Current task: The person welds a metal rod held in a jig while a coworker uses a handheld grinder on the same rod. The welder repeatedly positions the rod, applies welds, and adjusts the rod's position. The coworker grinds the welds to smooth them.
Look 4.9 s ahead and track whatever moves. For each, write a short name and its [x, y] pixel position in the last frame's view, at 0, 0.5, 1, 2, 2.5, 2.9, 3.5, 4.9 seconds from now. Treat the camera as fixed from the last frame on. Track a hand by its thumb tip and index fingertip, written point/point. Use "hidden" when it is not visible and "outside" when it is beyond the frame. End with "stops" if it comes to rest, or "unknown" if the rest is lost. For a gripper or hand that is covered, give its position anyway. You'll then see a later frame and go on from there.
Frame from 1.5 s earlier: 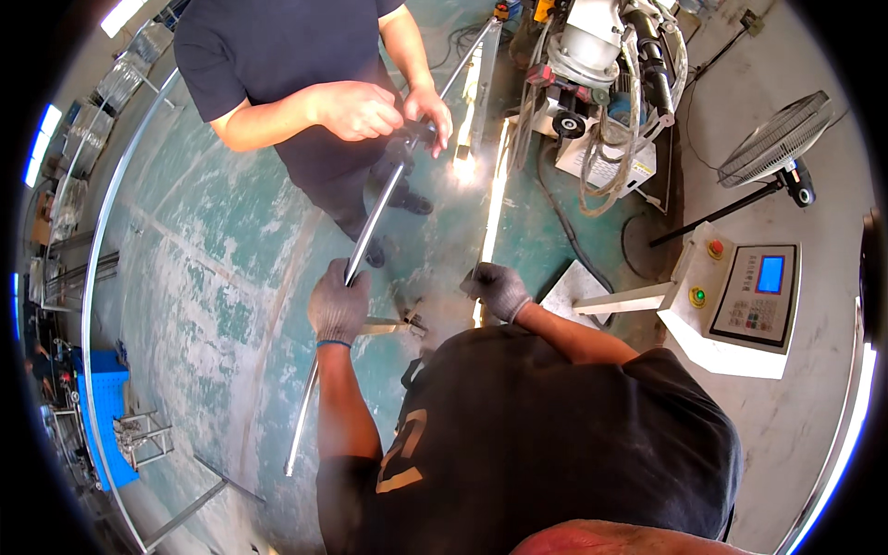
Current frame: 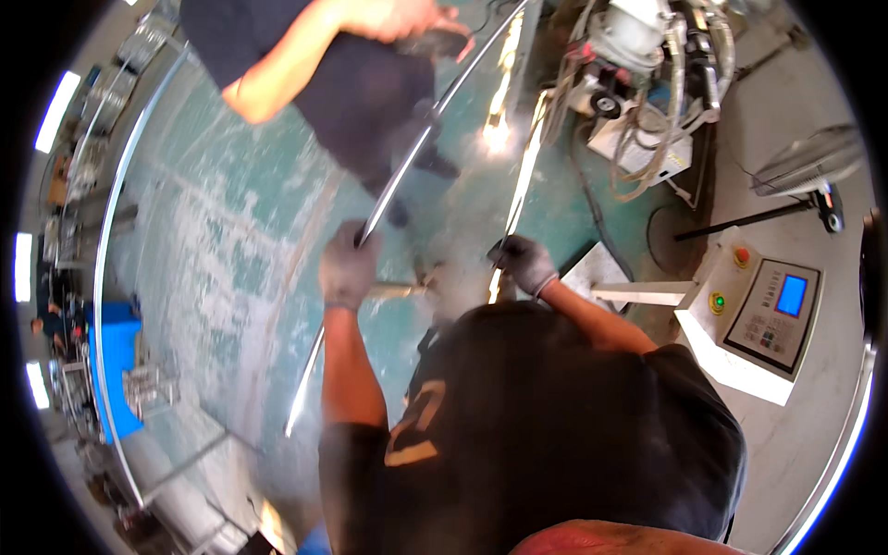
long bent metal tube with bracket: [404, 168] [382, 210] [376, 221] [393, 189] stops
thin metal hand file: [505, 232] [493, 231] stops
left hand: [372, 232]/[363, 224] [303, 297]/[303, 291] [300, 293]/[303, 288] [305, 293]/[307, 289] stops
right hand: [492, 250]/[496, 253] [477, 255]/[486, 257] stops

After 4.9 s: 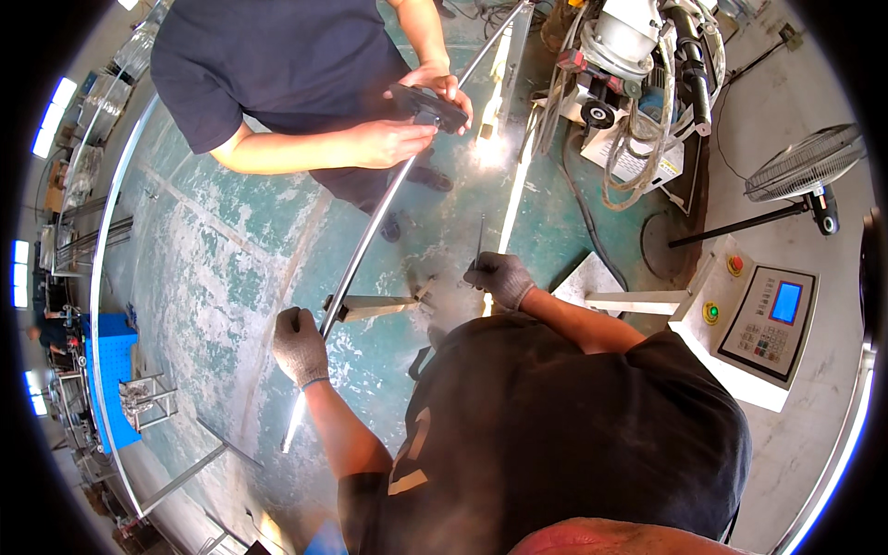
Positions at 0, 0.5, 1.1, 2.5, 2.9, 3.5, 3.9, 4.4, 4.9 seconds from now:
long bent metal tube with bracket: [384, 204] [385, 204] [385, 201] [387, 199] [396, 189] [393, 183] [392, 187] [397, 180] [390, 199]

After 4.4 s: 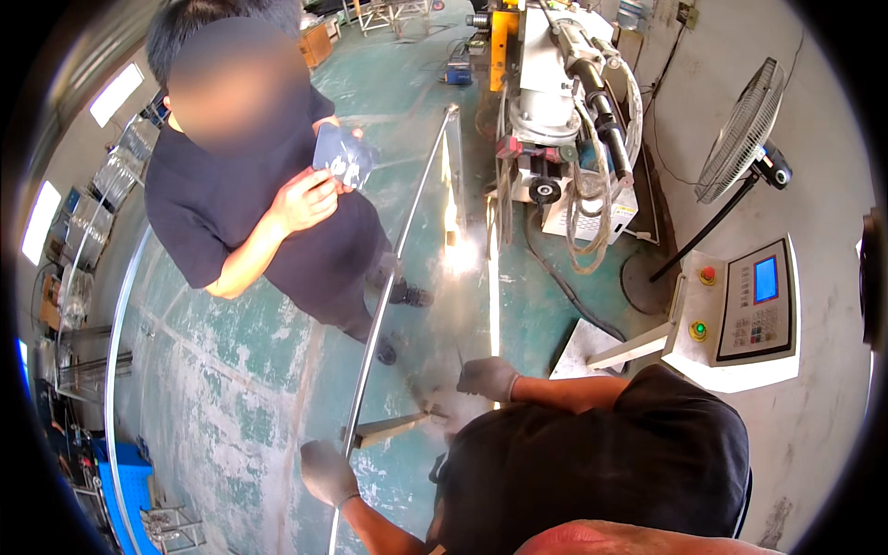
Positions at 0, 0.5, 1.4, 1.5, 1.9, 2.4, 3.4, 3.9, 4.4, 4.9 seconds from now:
long bent metal tube with bracket: [379, 312] [376, 330] [376, 329] [377, 328] [377, 329] stops

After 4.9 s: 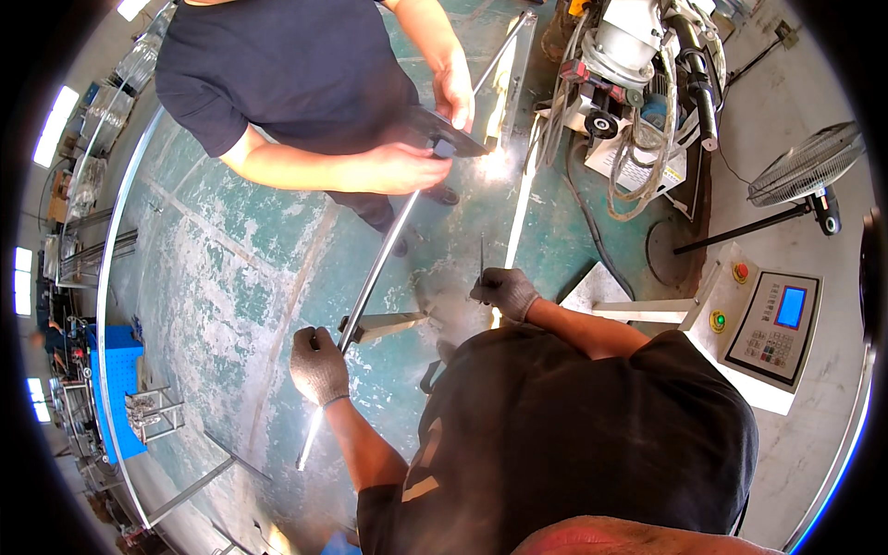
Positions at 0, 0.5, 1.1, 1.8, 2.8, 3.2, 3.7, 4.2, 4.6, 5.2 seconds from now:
long bent metal tube with bracket: [398, 222] [399, 224] [399, 222] [407, 207] [414, 188] [414, 191] [400, 226] [404, 246] [373, 276] [363, 304]
thin metal hand file: [481, 261] [483, 261] [482, 259] [494, 261] [513, 212] [511, 226] [497, 206] [449, 197] [362, 209] [366, 204]
left hand: [319, 330]/[315, 331] [319, 331]/[314, 333] [319, 330]/[315, 332] [348, 269]/[344, 264] [411, 142]/[425, 157] [415, 141]/[435, 152] [403, 171]/[416, 178] [323, 359]/[321, 356] [325, 411]/[318, 404] [335, 427]/[332, 417]
right hand: [473, 294]/[479, 292] [476, 293]/[481, 293] [475, 292]/[480, 290] [478, 292]/[484, 292] [495, 235]/[498, 237] [490, 253]/[495, 255] [471, 232]/[475, 236] [435, 243]/[438, 238] [371, 248]/[376, 244] [381, 235]/[387, 245]

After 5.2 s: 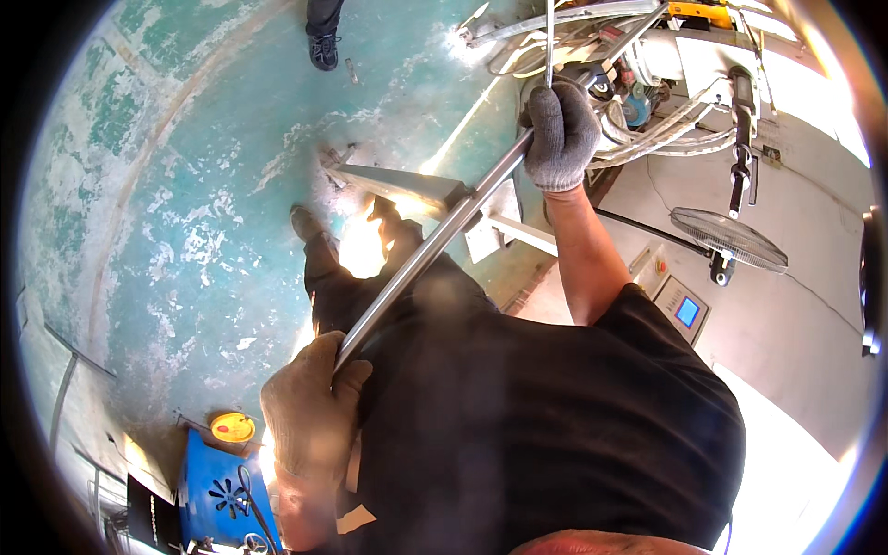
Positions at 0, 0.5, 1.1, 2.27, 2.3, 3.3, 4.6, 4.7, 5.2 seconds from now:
long bent metal tube with bracket: [493, 178] [493, 179] [501, 148] [500, 122] [500, 122] [510, 92] [500, 78] stops
thin metal hand file: [549, 50] [539, 50] [569, 94] [483, 212] [483, 213] [501, 181] [494, 177] stops
left hand: [355, 365]/[339, 344] [353, 359]/[338, 344] [374, 286]/[345, 267] [394, 263]/[366, 255] [395, 262]/[367, 254] [409, 218]/[389, 215] [398, 216]/[375, 213] stops
right hand: [538, 96]/[533, 111] [534, 90]/[532, 106] [547, 136]/[532, 133] [506, 242]/[504, 233] [506, 242]/[504, 233] [517, 211]/[509, 208] [510, 210]/[501, 201] stops

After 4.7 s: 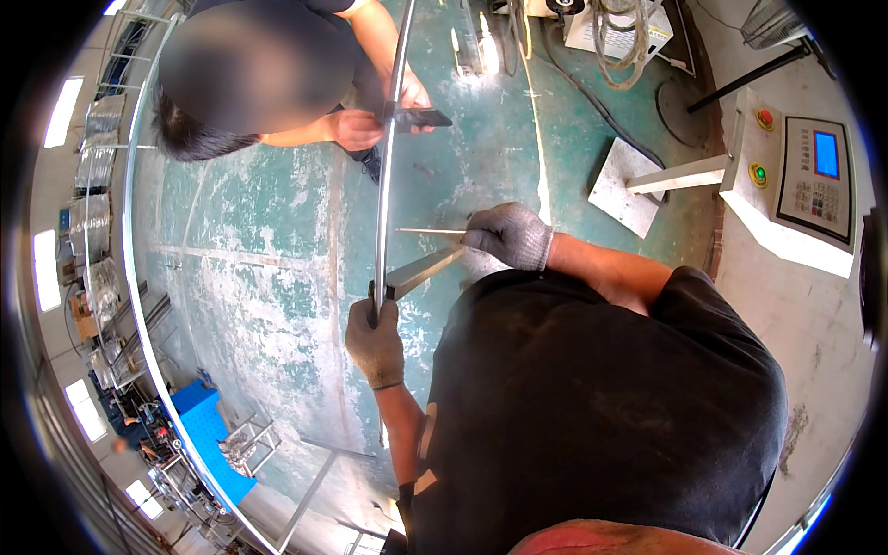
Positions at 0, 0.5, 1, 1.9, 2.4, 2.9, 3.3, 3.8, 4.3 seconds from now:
thin metal hand file: [437, 232] [436, 232] [436, 232] [436, 233] [436, 233] [436, 234] [435, 232] [434, 229] [478, 200]
left hand: [388, 304]/[380, 308] [388, 304]/[379, 308] [387, 302]/[380, 311] [389, 303]/[380, 308] [389, 302]/[380, 308] [389, 303]/[380, 307] [389, 304]/[380, 307] [386, 304]/[379, 309] [367, 279]/[366, 287]
right hand: [469, 242]/[468, 236] [467, 241]/[466, 236] [466, 241]/[467, 237] [466, 240]/[471, 238] [466, 242]/[468, 238] [466, 241]/[471, 238] [465, 241]/[470, 238] [465, 238]/[466, 234] [507, 210]/[510, 211]

